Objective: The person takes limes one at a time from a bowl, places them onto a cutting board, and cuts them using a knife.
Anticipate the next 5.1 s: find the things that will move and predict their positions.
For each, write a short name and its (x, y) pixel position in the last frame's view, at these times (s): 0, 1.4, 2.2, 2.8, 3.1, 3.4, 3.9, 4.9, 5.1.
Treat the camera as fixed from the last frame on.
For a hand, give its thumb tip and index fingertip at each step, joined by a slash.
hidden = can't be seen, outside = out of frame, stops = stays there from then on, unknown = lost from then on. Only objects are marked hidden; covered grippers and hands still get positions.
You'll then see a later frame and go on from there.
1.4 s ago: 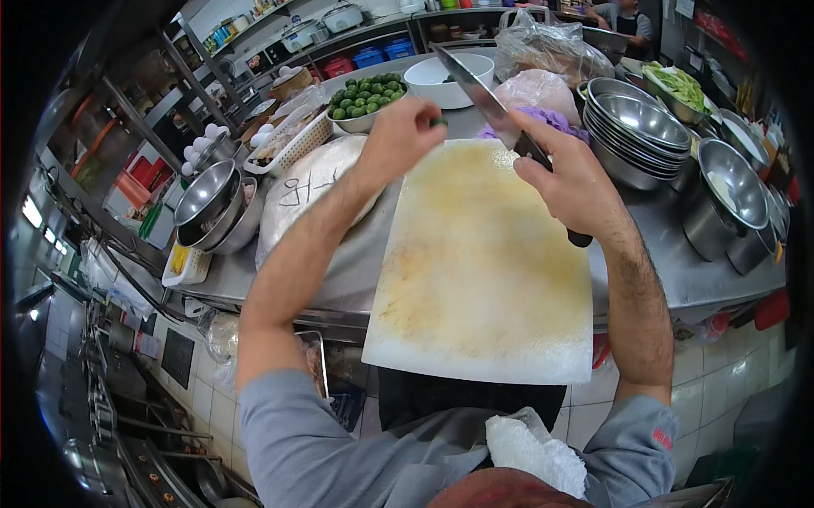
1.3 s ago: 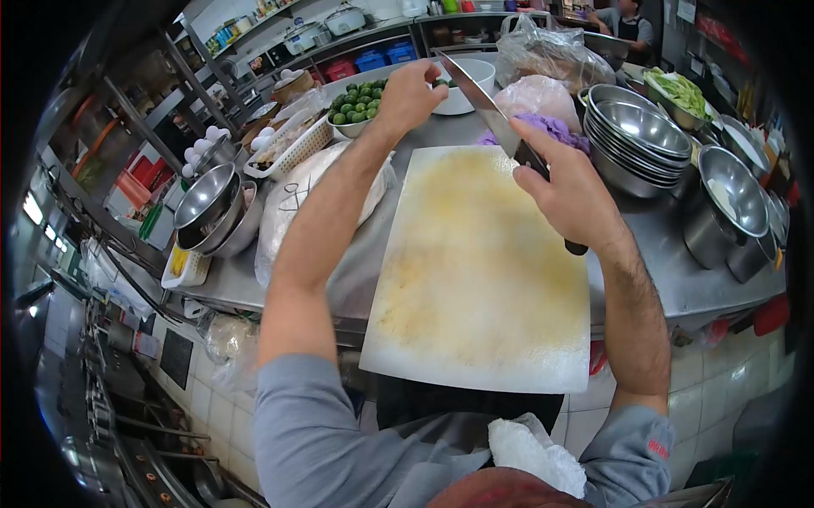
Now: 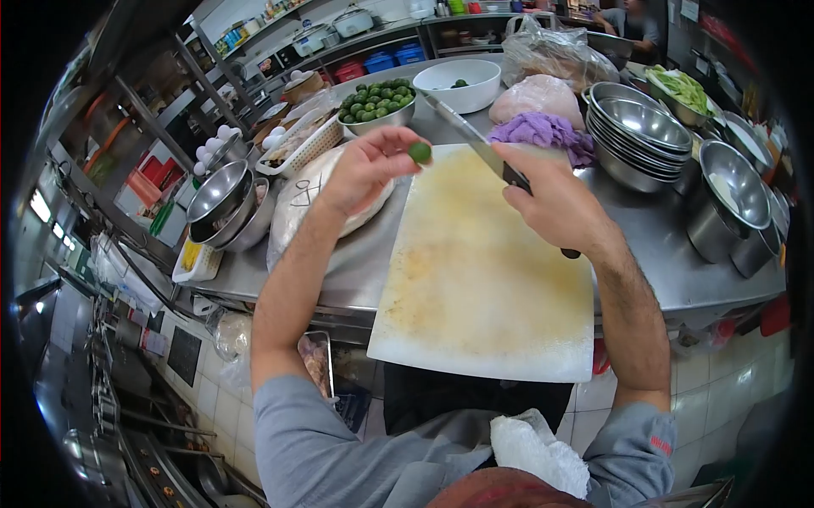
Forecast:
kitchen knife with black handle: (490, 156) (513, 228) (485, 208) (486, 186) (521, 141) (523, 146) (518, 153) (510, 219) (514, 234)
small green lime: (420, 152) (462, 198) (461, 199) (461, 197) (453, 105) hidden hidden hidden hidden
left hand: (406, 157)/(414, 131) (459, 205)/(459, 189) (460, 205)/(459, 190) (460, 203)/(458, 187) (456, 112)/(449, 100) (433, 64)/(428, 55) (400, 76)/(395, 72) (451, 215)/(452, 198) (452, 215)/(451, 201)
right hand: (514, 185)/(502, 143) (550, 275)/(539, 240) (512, 242)/(499, 203) (507, 217)/(493, 180) (537, 179)/(535, 138) (538, 182)/(534, 140) (536, 189)/(528, 143) (534, 254)/(521, 210) (542, 275)/(529, 229)

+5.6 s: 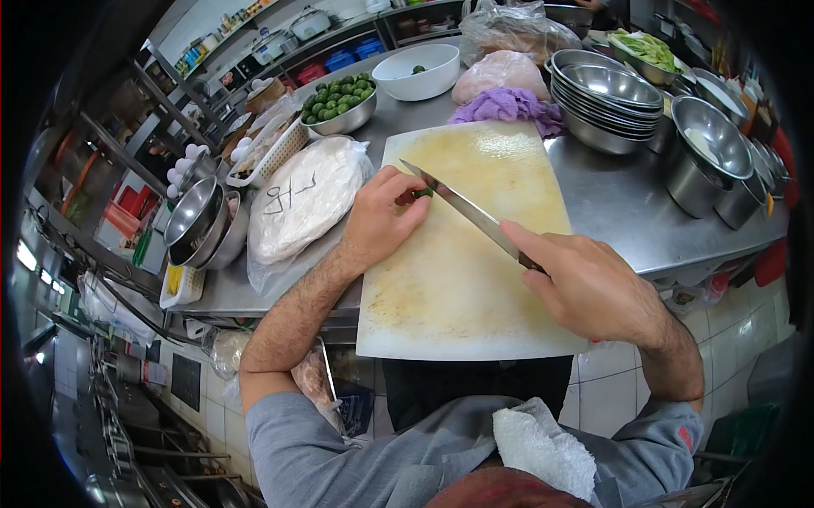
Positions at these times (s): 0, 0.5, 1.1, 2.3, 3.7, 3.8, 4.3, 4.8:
kitchen knife with black handle: (493, 232) (469, 212) (439, 196) (478, 116) (465, 155) (463, 155) (463, 164) (459, 170)
left hand: (423, 197)/(421, 185) (422, 198)/(420, 185) (423, 200)/(423, 185) (330, 71)/(333, 63) (425, 196)/(424, 176) (424, 194)/(422, 175) (422, 199)/(426, 170) (424, 187)/(417, 168)
right hand: (536, 272)/(519, 234) (508, 253)/(485, 206) (470, 220)/(449, 186) (498, 145)/(491, 104) (490, 183)/(474, 145) (490, 184)/(474, 145) (488, 192)/(474, 155) (486, 197)/(469, 159)

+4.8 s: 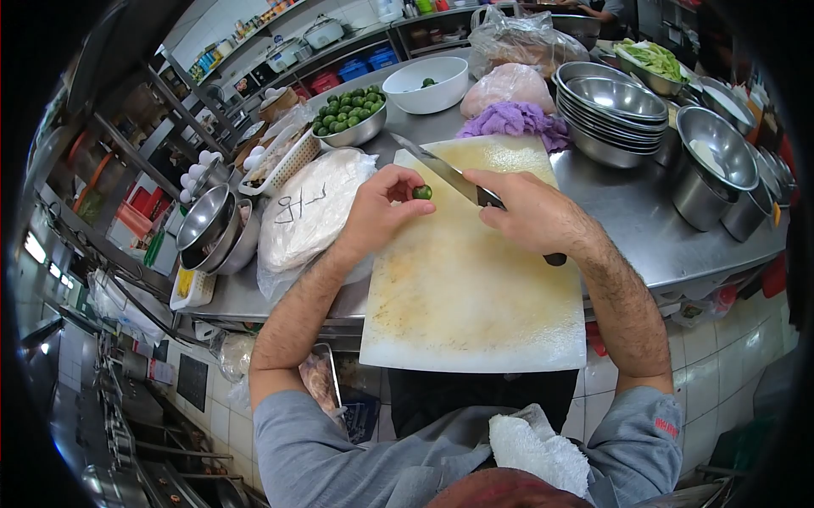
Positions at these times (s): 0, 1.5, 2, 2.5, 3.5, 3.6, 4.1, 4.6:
kitchen knife with black handle: (463, 185) (450, 207) (439, 203) (432, 199) (475, 130) stops
left hand: (430, 202)/(423, 182) (420, 199)/(417, 192) (421, 200)/(418, 193) (421, 201)/(418, 193) (356, 81)/(359, 71) (358, 88)/(360, 75) (357, 90)/(359, 83) (365, 77)/(385, 81)
right hand: (489, 212)/(473, 175) (488, 241)/(466, 200) (467, 227)/(449, 193) (458, 219)/(439, 187) (495, 158)/(488, 118) (495, 159)/(488, 118) (493, 163)/(485, 121) (497, 161)/(485, 125)

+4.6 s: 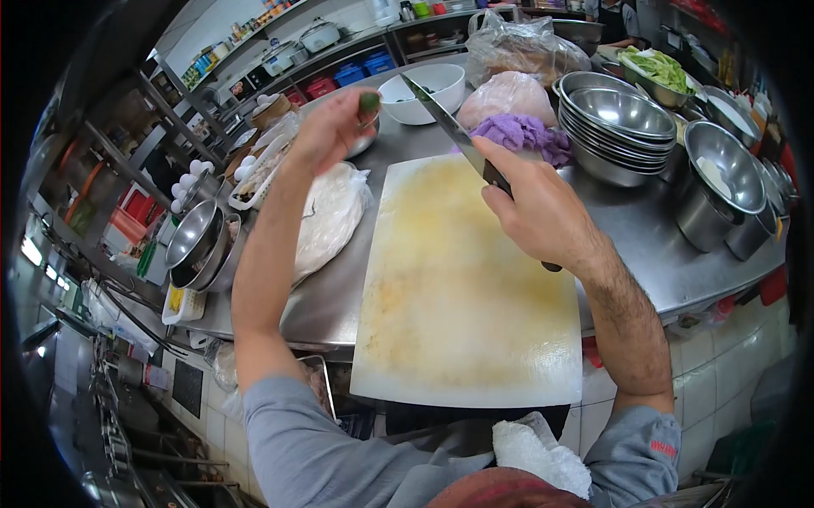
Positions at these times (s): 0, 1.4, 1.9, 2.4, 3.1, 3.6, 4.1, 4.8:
kitchen knife with black handle: (473, 155) (483, 217) (483, 266) (483, 279) (436, 244) (422, 234) (416, 230) (472, 136)
small green lime: (369, 103) (409, 218) (414, 231) (415, 233) (412, 234) hidden hidden hidden
left hand: (353, 89)/(376, 94) (403, 221)/(403, 204) (413, 239)/(410, 226) (412, 239)/(411, 224) (411, 239)/(409, 226) (410, 239)/(410, 226) (411, 240)/(410, 225) (406, 75)/(402, 64)
right hand: (495, 186)/(483, 145) (509, 250)/(494, 198) (526, 304)/(503, 258) (524, 327)/(500, 273) (471, 275)/(451, 233) (448, 256)/(431, 225) (438, 249)/(426, 229) (489, 171)/(485, 124)

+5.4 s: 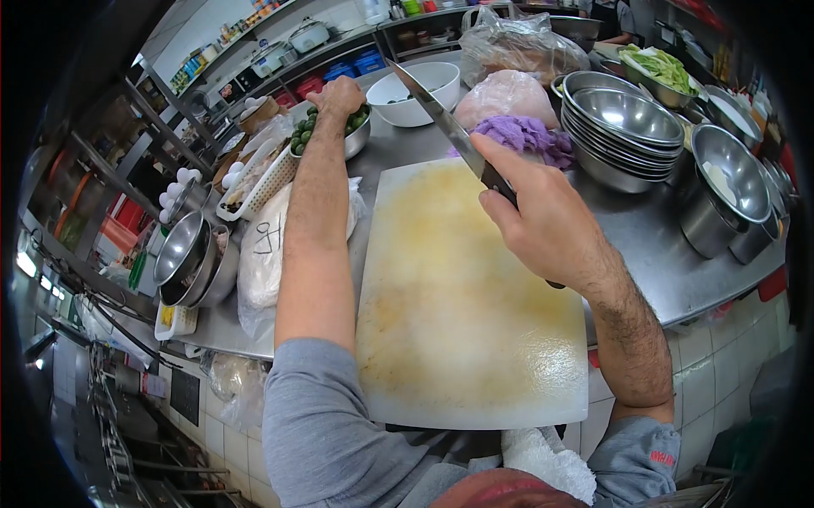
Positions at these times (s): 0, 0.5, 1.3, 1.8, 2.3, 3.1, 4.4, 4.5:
kitchen knife with black handle: (471, 154) (468, 170) (488, 277) (490, 287) (452, 253) (439, 245) (484, 165) (482, 168)
small green lime: hidden (418, 220) (431, 242) (430, 242) (428, 240) (424, 240) hidden hidden
left hand: (360, 94)/(354, 89) (419, 228)/(418, 203) (425, 250)/(424, 233) (427, 248)/(426, 230) (426, 245)/(424, 232) (425, 246)/(423, 229) (339, 100)/(348, 88) (333, 112)/(344, 101)
right hand: (492, 190)/(482, 139) (492, 200)/(477, 156) (526, 319)/(509, 271) (528, 337)/(504, 278) (487, 287)/(468, 239) (475, 273)/(455, 238) (506, 205)/(494, 147) (506, 211)/(493, 155)

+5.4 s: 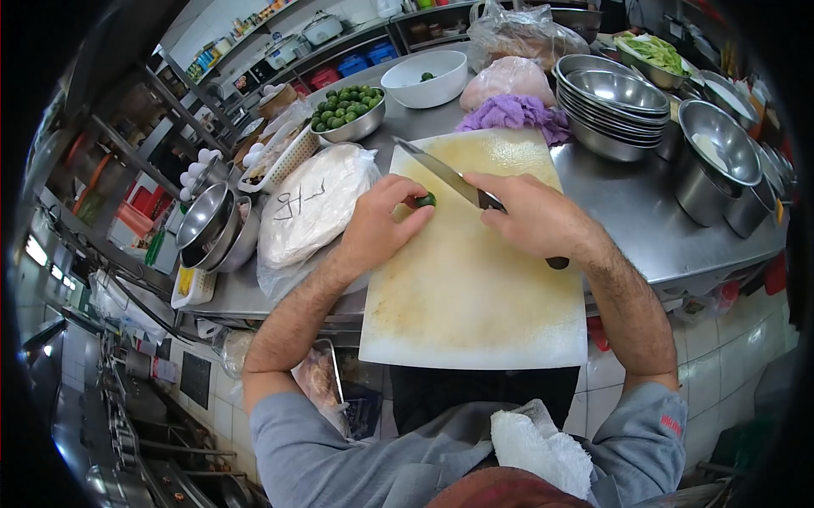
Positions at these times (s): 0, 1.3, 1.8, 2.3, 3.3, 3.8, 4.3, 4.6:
kitchen knife with black handle: (467, 190) (449, 211) (440, 204) (489, 113) (484, 132) (481, 202) (493, 236) (492, 236)
small green lime: (426, 201) (423, 203) (423, 201) (418, 92) hidden hidden hidden hidden
small green lime: hidden hidden hidden hidden (400, 96) (436, 208) stops
left hand: (427, 209)/(423, 193) (429, 208)/(423, 194) (427, 208)/(423, 194) (424, 97)/(413, 83) (395, 101)/(396, 90) (433, 215)/(432, 200) stops
right hand: (491, 212)/(474, 176) (484, 242)/(463, 203) (467, 223)/(448, 188) (503, 146)/(497, 104) (505, 162)/(493, 121) (514, 227)/(497, 203) (536, 287)/(512, 234) (541, 291)/(512, 232)

